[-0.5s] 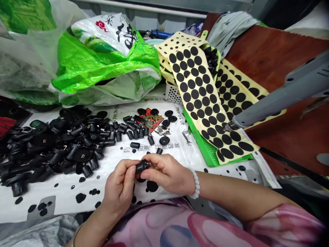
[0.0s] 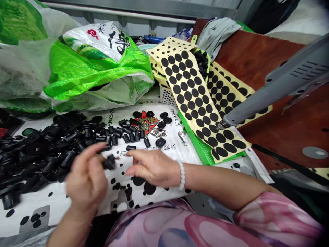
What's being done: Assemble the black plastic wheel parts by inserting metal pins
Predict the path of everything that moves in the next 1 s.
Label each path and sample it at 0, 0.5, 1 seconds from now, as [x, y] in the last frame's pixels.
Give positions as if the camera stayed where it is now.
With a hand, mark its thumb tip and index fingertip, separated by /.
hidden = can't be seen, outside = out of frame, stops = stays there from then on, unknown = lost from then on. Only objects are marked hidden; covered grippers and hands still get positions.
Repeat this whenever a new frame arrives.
right hand: [129, 167]/[132, 159] [166, 133]/[164, 137] [165, 134]/[164, 134]

